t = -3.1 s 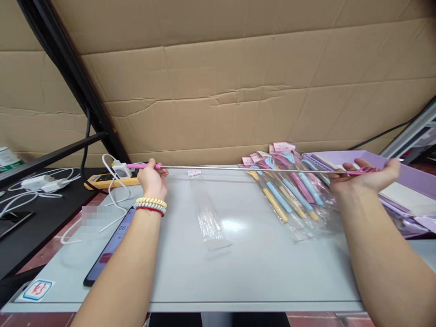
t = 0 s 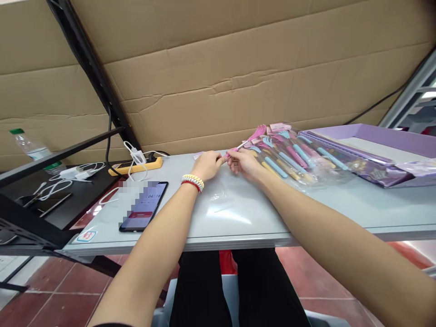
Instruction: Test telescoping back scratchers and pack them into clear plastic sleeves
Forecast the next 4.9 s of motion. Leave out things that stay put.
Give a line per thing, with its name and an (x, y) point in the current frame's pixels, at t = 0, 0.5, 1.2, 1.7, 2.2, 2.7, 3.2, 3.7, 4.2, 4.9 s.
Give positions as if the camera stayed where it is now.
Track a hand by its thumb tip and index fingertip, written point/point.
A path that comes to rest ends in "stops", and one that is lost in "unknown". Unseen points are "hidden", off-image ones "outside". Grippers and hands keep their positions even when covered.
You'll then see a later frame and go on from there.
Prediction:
pink telescoping back scratcher: (241, 145) (244, 149) (230, 160) (225, 161) (233, 154) (227, 154) (227, 160) (227, 159) (223, 157) (223, 155)
clear plastic sleeve: (217, 188) (217, 188) (217, 188) (214, 166) (217, 157) (201, 144) (189, 148) (187, 146) (194, 145) (199, 147)
left hand: (228, 158)/(222, 168) (215, 169)/(208, 171) (217, 169)/(202, 165) (213, 172)/(209, 176) (213, 142)/(212, 152) (213, 153)/(210, 153) (196, 149)/(197, 152) (198, 145)/(199, 149) (215, 148)/(214, 152) (218, 151)/(216, 150)
right hand: (226, 147)/(229, 156) (237, 148)/(241, 157) (225, 163)/(232, 171) (221, 175)/(232, 173) (221, 168)/(234, 163) (221, 162)/(234, 167) (226, 161)/(241, 169) (228, 159)/(238, 170) (224, 159)/(231, 164) (226, 166)/(226, 154)

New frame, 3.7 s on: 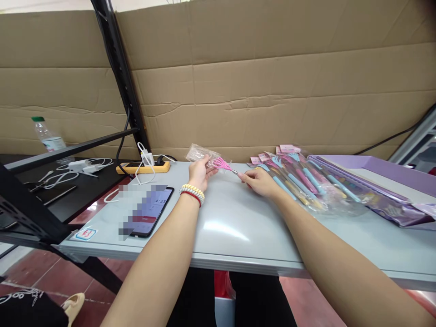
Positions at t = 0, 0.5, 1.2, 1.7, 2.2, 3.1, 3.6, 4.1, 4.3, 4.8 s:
pink telescoping back scratcher: (236, 173) (232, 170) (232, 168) (217, 164) (217, 158) (215, 162) (215, 159) (210, 161) (210, 161) (221, 162)
clear plastic sleeve: (203, 156) (209, 156) (214, 159) (202, 160) (204, 149) (208, 158) (208, 152) (208, 158) (210, 162) (217, 156)
left hand: (209, 155)/(209, 159) (226, 161)/(224, 164) (229, 164)/(227, 163) (209, 153)/(205, 155) (229, 156)/(227, 160) (223, 154)/(222, 161) (234, 160)/(229, 163) (218, 157)/(215, 161) (217, 157)/(217, 162) (227, 164)/(228, 166)
right hand: (237, 174)/(246, 186) (234, 173)/(239, 179) (234, 179)/(235, 168) (238, 167)/(237, 169) (238, 163)/(234, 165) (232, 176)/(231, 172) (232, 172)/(233, 174) (237, 182)/(232, 176) (242, 182)/(236, 162) (230, 189)/(231, 185)

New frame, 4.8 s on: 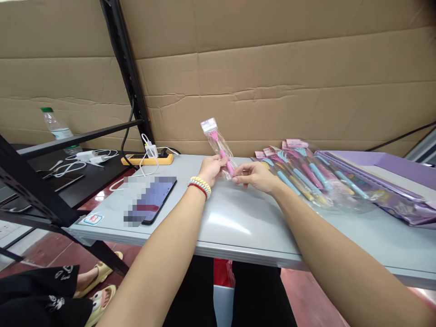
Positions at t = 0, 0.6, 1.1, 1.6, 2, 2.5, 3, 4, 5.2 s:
pink telescoping back scratcher: (223, 154) (226, 141) (231, 146) (228, 151) (231, 147) (228, 158) (238, 156) (251, 146) (231, 136)
clear plastic sleeve: (220, 148) (224, 138) (229, 138) (226, 146) (230, 143) (227, 153) (238, 149) (255, 141) (229, 132)
left hand: (230, 157)/(230, 159) (239, 169)/(236, 155) (238, 171)/(240, 162) (244, 173)/(237, 167) (232, 170)/(236, 165) (233, 173)/(232, 169) (232, 176)/(236, 171) (232, 170)/(236, 167) (242, 151)/(241, 165)
right hand: (232, 181)/(233, 178) (234, 169)/(240, 174) (233, 169)/(241, 176) (233, 171)/(242, 176) (231, 167)/(237, 175) (236, 178)/(235, 172) (237, 177)/(240, 185) (233, 170)/(238, 182) (236, 168)/(238, 173)

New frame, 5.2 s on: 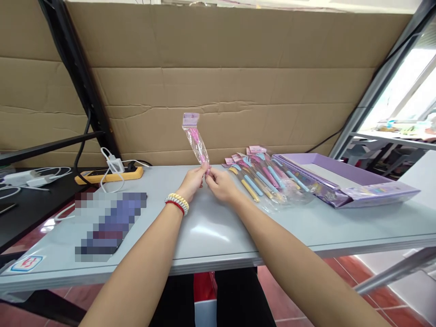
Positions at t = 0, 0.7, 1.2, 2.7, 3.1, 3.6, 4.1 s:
pink telescoping back scratcher: (199, 148) (266, 151) (279, 167) (282, 170) stops
clear plastic sleeve: (197, 144) (264, 147) (277, 165) (281, 168) stops
left hand: (211, 161)/(212, 174) (205, 172)/(202, 181) (203, 178)/(199, 181) (191, 189)/(188, 182) (194, 188)/(190, 183) (191, 182)/(191, 182) (193, 180)/(192, 187)
right hand: (207, 177)/(210, 182) (269, 166)/(270, 173) (281, 176)/(285, 166) (213, 181)/(214, 177) (222, 184)/(222, 183) stops

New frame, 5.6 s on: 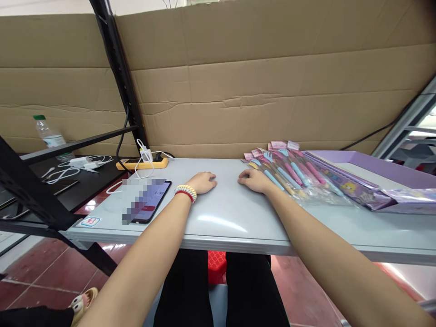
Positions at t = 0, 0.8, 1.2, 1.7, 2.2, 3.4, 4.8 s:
yellow telescoping back scratcher: (265, 177) (265, 177) (265, 177) (265, 176) (247, 179) (237, 181) (216, 167)
clear plastic sleeve: (266, 178) (266, 178) (266, 178) (265, 176) (244, 177) (234, 178) (214, 165)
left hand: (217, 182)/(217, 177) (217, 182)/(216, 177) (216, 182)/(216, 177) (216, 182)/(217, 177) (217, 182)/(217, 177) (219, 183)/(216, 178) (228, 168)/(223, 169)

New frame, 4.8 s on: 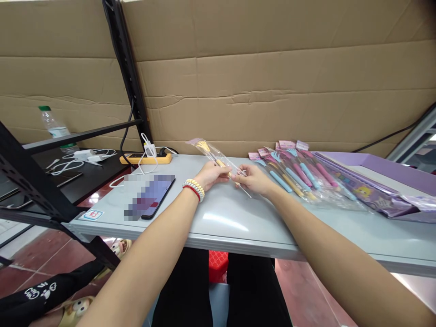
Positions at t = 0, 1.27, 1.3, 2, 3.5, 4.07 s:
yellow telescoping back scratcher: (221, 164) (211, 158) (211, 158) (214, 159) hidden (266, 147)
clear plastic sleeve: (219, 163) (209, 157) (209, 157) (212, 157) (205, 150) (241, 186)
left hand: (234, 166)/(229, 167) (222, 161)/(216, 158) (223, 161)/(216, 158) (227, 163)/(220, 161) (171, 156)/(172, 152) (218, 162)/(209, 159)
right hand: (228, 176)/(237, 176) (236, 173)/(234, 173) stops

